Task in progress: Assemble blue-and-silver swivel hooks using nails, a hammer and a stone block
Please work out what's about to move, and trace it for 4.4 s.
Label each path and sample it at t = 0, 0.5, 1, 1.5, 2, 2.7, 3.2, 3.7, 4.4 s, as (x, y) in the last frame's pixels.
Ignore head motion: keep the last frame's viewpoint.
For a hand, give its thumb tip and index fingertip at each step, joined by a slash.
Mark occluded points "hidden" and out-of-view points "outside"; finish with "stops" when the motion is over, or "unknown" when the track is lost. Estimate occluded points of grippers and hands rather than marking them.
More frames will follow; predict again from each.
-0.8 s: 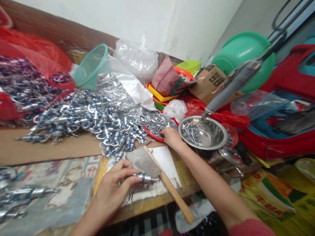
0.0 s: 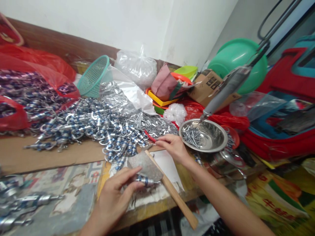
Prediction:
wooden-handled hammer: (168, 184) (168, 184) (168, 184) (168, 184) (168, 184) (172, 163) (169, 163) stops
blue-and-silver swivel hook: (143, 180) (139, 179) (144, 186) (145, 187) (141, 187) (142, 183) (141, 184) (138, 184) (135, 178)
left hand: (141, 180)/(144, 169) (141, 183)/(145, 169) (144, 187)/(150, 188) (142, 183)/(143, 188) (143, 187)/(138, 170) (142, 176)/(134, 158) (141, 178)/(135, 158) (138, 180)/(131, 157) (138, 182)/(134, 158)
right hand: (158, 143)/(155, 143) (150, 180)/(140, 183) (149, 181)/(146, 189) (154, 202)/(144, 198) (150, 192)/(143, 189) (179, 169)/(172, 164) (160, 137)/(161, 133) (163, 136)/(161, 137) (141, 182)/(135, 181)

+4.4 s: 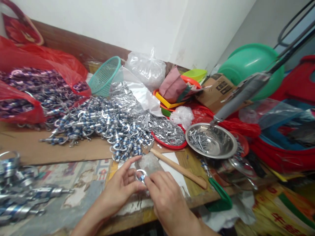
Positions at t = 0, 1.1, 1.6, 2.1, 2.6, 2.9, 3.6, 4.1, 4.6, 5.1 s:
wooden-handled hammer: (176, 167) (184, 175) (177, 166) (200, 184) stops
blue-and-silver swivel hook: hidden hidden hidden (127, 165) (127, 164) (117, 163) (145, 175) (148, 176) (152, 179) (146, 190)
left hand: (146, 182)/(142, 158) (147, 182)/(141, 158) (140, 182)/(134, 156) (92, 160)/(97, 153) (126, 165)/(128, 161) (118, 165)/(116, 161) (144, 177)/(140, 153) (144, 176)/(148, 177) (145, 177)/(147, 183) (148, 177)/(145, 175)
right hand: (150, 183)/(143, 182) (190, 191)/(177, 176) (179, 174)/(174, 160) (168, 143)/(166, 139) (161, 161)/(156, 164) (158, 159)/(155, 160) (153, 171)/(145, 171) (152, 178)/(146, 173) (160, 190)/(149, 188) (149, 197)/(146, 191)

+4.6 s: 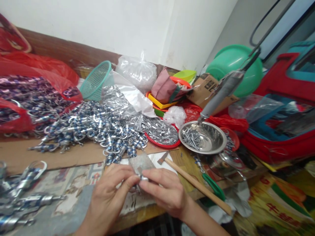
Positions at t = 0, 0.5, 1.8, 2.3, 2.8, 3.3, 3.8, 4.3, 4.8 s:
wooden-handled hammer: (192, 181) (192, 181) (192, 181) (192, 181) (186, 177) (178, 195) (179, 169) (184, 176) (184, 176)
blue-and-silver swivel hook: (141, 178) (136, 190) (139, 185) (138, 186) (138, 187) (138, 188) (141, 183) (143, 182) (138, 178)
left hand: (135, 177)/(137, 183) (139, 178)/(137, 176) (138, 181)/(130, 164) (138, 181)/(131, 164) (138, 181)/(132, 164) (138, 181)/(132, 164) (139, 180)/(138, 178) (140, 181)/(141, 181) (139, 183)/(138, 171)
right hand: (149, 189)/(139, 188) (140, 197)/(137, 191) (148, 175)/(142, 179) (137, 177)/(133, 179) (178, 171)/(177, 169) (175, 192)/(156, 178) (169, 166)/(165, 158) (158, 135)/(158, 132) (143, 177)/(137, 177)

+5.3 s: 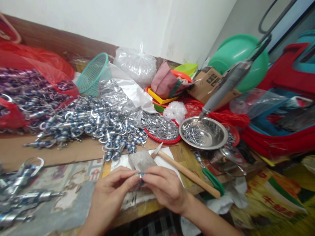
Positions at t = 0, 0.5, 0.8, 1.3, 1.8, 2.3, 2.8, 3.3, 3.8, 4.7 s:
wooden-handled hammer: (186, 172) (186, 172) (186, 172) (186, 172) (186, 172) (186, 172) (186, 171) (184, 185) (176, 164) (175, 166)
blue-and-silver swivel hook: (141, 177) (142, 182) (143, 182) (141, 185) (141, 185) (140, 185) (141, 185) (140, 186) (142, 181) (144, 178)
left hand: (138, 177)/(141, 176) (140, 179)/(142, 178) (141, 176)/(136, 158) (139, 174)/(133, 155) (138, 175)/(134, 155) (139, 175)/(136, 157) (139, 174)/(135, 157) (138, 175)/(133, 155) (136, 174)/(138, 176) (140, 175)/(143, 172)
right hand: (147, 186)/(141, 180) (148, 186)/(141, 183) (154, 156)/(152, 157) (167, 132)/(167, 129) (151, 170)/(140, 173) (151, 191)/(136, 179) (173, 164)/(172, 163) (178, 187)/(161, 172) (165, 154)/(161, 152) (172, 125)/(170, 127)

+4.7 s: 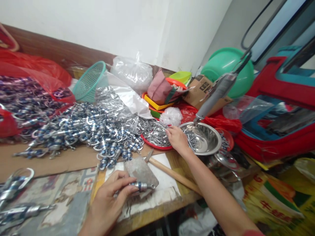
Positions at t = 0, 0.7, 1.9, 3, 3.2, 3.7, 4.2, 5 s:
blue-and-silver swivel hook: (139, 187) (139, 184) (141, 183) (139, 189) (139, 189) (137, 193) (135, 191) (132, 190)
left hand: (135, 184)/(138, 181) (136, 188)/(141, 184) (138, 187)/(143, 186) (134, 188)/(136, 192) (135, 187)/(136, 192) (132, 191)/(134, 196) (129, 195)/(130, 184) (129, 192)/(132, 174)
right hand: (168, 131)/(166, 133) (145, 123)/(146, 120) unknown

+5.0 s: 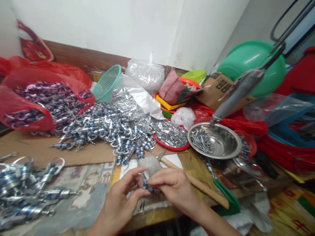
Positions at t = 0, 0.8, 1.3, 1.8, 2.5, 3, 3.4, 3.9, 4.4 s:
blue-and-silver swivel hook: (147, 186) (145, 186) (145, 190) (141, 189) (146, 189) (148, 185) (146, 184) (142, 178) (147, 185)
left hand: (144, 188)/(146, 171) (142, 185)/(145, 189) (141, 189)/(145, 196) (146, 194)/(139, 172) (148, 188)/(142, 170) (147, 181)/(137, 167) stops
right hand: (156, 183)/(145, 189) (152, 196)/(143, 198) (154, 200)/(143, 201) (146, 199)/(141, 194) (170, 140)/(165, 138) (155, 166)/(152, 170) (151, 174)/(145, 180) (145, 191)/(141, 191) (153, 176)/(150, 172)

